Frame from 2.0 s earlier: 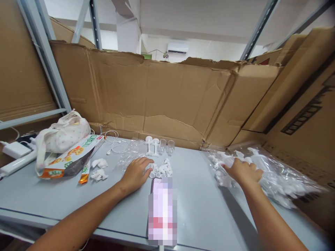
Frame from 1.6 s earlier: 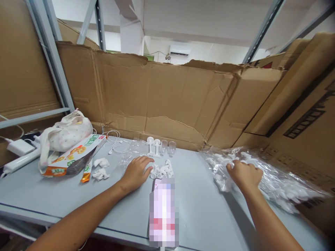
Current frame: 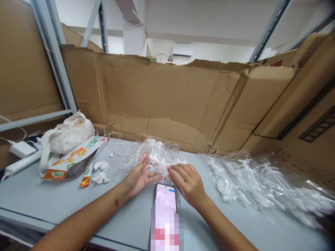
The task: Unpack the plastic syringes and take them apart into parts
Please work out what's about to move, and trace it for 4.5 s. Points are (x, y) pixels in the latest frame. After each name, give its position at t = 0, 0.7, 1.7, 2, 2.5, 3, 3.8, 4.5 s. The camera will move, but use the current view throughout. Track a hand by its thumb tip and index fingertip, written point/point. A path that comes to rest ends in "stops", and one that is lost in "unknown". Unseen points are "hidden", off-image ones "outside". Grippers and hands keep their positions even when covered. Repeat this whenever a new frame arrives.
clear plastic bag: (157, 159) (158, 159) (172, 159) (169, 160) (171, 162) (171, 165) (166, 174) (170, 161)
clear syringe barrel: (162, 162) (168, 166) (178, 165) (179, 169) (181, 169) (179, 174) (168, 184) (160, 168)
white syringe plunger with cap: (151, 155) (152, 155) (160, 160) (161, 166) (163, 167) (161, 173) (152, 182) (145, 167)
bunch of small white nozzles: hidden (180, 158) (192, 156) (196, 157) (193, 158) (191, 162) (179, 169) (184, 165)
left hand: (149, 155)/(149, 150) (141, 152)/(148, 147) (150, 169)/(156, 157) (141, 150)/(143, 147) (144, 159)/(147, 161) (152, 174)/(157, 170) (157, 194)/(166, 170) (148, 169)/(155, 161)
right hand: (170, 175)/(165, 170) (182, 169)/(174, 163) (194, 164)/(191, 158) (195, 166)/(192, 156) (195, 165)/(191, 156) (194, 169)/(187, 161) (185, 176)/(177, 164) (191, 164)/(187, 158)

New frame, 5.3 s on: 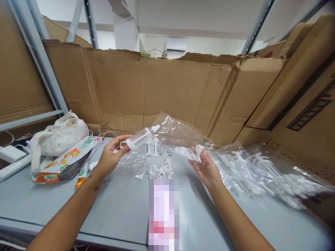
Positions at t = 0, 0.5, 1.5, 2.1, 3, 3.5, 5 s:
clear plastic bag: (178, 136) (188, 133) (174, 151) (177, 149) (179, 140) (184, 144) (204, 142)
clear syringe barrel: (139, 140) (136, 150) hidden hidden (136, 153) stops
white syringe plunger with cap: (126, 145) hidden hidden hidden (127, 166) stops
bunch of small white nozzles: (191, 153) (200, 151) (188, 158) (191, 158) (166, 160) (168, 165) (163, 170)
left hand: (131, 146)/(132, 137) (129, 155)/(136, 151) (148, 153)/(148, 145) (151, 162)/(159, 158) (148, 154)/(158, 155) (159, 164)/(166, 161) (153, 159)/(160, 161)
right hand: (203, 150)/(202, 148) (210, 151)/(211, 150) (197, 153)/(191, 148) (205, 154)/(192, 144) (180, 167)/(174, 152) (182, 158)/(177, 150) (200, 151)/(195, 144)

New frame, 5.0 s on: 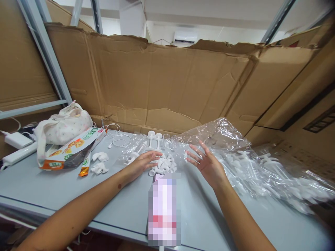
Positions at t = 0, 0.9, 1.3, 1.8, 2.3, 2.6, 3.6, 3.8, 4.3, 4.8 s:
clear plastic bag: (210, 139) (163, 207) (158, 199) (159, 202) (156, 204) (154, 202) (158, 185) (159, 176) (176, 146) (174, 142)
left hand: (156, 154)/(163, 156) (148, 148)/(153, 151) (156, 158)/(152, 163) (154, 155)/(150, 165) (152, 154)/(151, 160) (150, 153)/(150, 157) (154, 160)/(153, 160) (152, 158)/(150, 161) (154, 163)/(153, 164) (153, 158)/(154, 157)
right hand: (205, 147)/(200, 140) (176, 177)/(163, 178) (181, 158)/(176, 162) (178, 160)/(175, 164) (180, 160)/(180, 164) (176, 164)/(176, 165) (185, 159)/(185, 156) (182, 161)/(179, 159) (188, 156)/(185, 156) (178, 164)/(177, 166)

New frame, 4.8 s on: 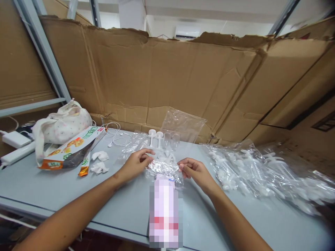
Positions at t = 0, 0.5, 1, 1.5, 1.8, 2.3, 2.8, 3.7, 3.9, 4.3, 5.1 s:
clear plastic bag: (175, 142) (180, 136) (170, 135) (175, 133) (172, 136) (171, 134) (179, 130) (148, 116) (143, 118) (125, 120) (134, 147)
clear syringe barrel: (140, 145) (140, 145) (140, 145) (140, 145) (140, 145) (140, 145) (140, 145) (140, 145) (140, 145) (134, 152) (190, 149)
white syringe plunger with cap: (129, 160) (129, 160) (129, 160) (129, 160) (129, 160) (129, 160) (129, 160) (129, 160) (129, 160) (127, 162) (195, 160)
left hand: (154, 158)/(155, 156) (159, 171)/(161, 169) (159, 164)/(161, 162) (157, 159)/(156, 146) (156, 156)/(152, 143) (159, 161)/(154, 160) (156, 156)/(157, 158) (135, 136)/(135, 130) (128, 134)/(127, 126) (113, 133)/(111, 124) (119, 151)/(121, 138)
right hand: (180, 164)/(178, 166) (183, 161)/(181, 162) (176, 169)/(173, 154) (179, 163)/(179, 167) (179, 163)/(179, 167) (177, 168)/(178, 173) (177, 166)/(175, 167) (164, 170)/(160, 160) (154, 165)/(145, 156) (141, 155)/(131, 154) (193, 158)/(194, 145)

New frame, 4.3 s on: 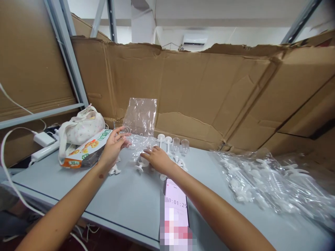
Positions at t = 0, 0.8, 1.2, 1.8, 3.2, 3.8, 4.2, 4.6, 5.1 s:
clear plastic bag: (139, 124) (146, 150) (149, 149) (149, 152) stops
clear syringe barrel: (147, 155) (203, 155) (208, 158) (195, 174) (194, 170) (196, 169) (198, 169) (208, 164) (207, 166)
white syringe plunger with cap: (141, 165) (209, 166) (236, 165) (216, 169) (217, 169) (219, 169) (222, 169) (235, 166) (233, 165)
white syringe nozzle tip: hidden hidden hidden (174, 180) (170, 172) (170, 171) (171, 170) (166, 159) (172, 164)
left hand: (127, 136)/(125, 128) (131, 153)/(133, 141) (157, 161)/(159, 150) (179, 185)/(173, 183) (177, 179)/(172, 169) (176, 175)/(172, 174) (172, 164)/(168, 182) (172, 163)/(167, 162) (169, 167)/(174, 162)
right hand: (151, 159)/(142, 157) (205, 165)/(206, 151) (213, 167)/(215, 156) (204, 176)/(200, 168) (208, 177)/(204, 164) (209, 176)/(205, 164) (211, 178)/(206, 163) (222, 172)/(219, 156) (219, 169)/(215, 157)

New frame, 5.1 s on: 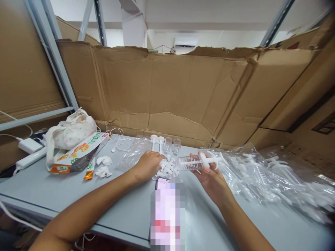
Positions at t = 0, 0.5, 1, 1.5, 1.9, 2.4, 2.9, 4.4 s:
clear syringe barrel: (190, 162) (190, 186) (175, 184) (177, 178) (189, 167) (197, 156) (186, 146) (185, 148)
white syringe plunger with cap: (210, 160) (190, 163) (165, 162) (164, 159) (153, 131) (161, 138) (162, 140) (162, 145)
left hand: (161, 166)/(165, 161) (176, 171)/(180, 159) (173, 169)/(170, 155) (159, 149)/(165, 154) (154, 127)/(154, 126) (160, 151)/(166, 150) (158, 150)/(165, 144) unknown
right hand: (205, 166)/(202, 154) (201, 172)/(181, 171) (181, 181)/(171, 186) (181, 182)/(171, 177) (190, 165)/(184, 164) (194, 159)/(196, 152) (185, 146)/(188, 144) (211, 150)/(214, 146)

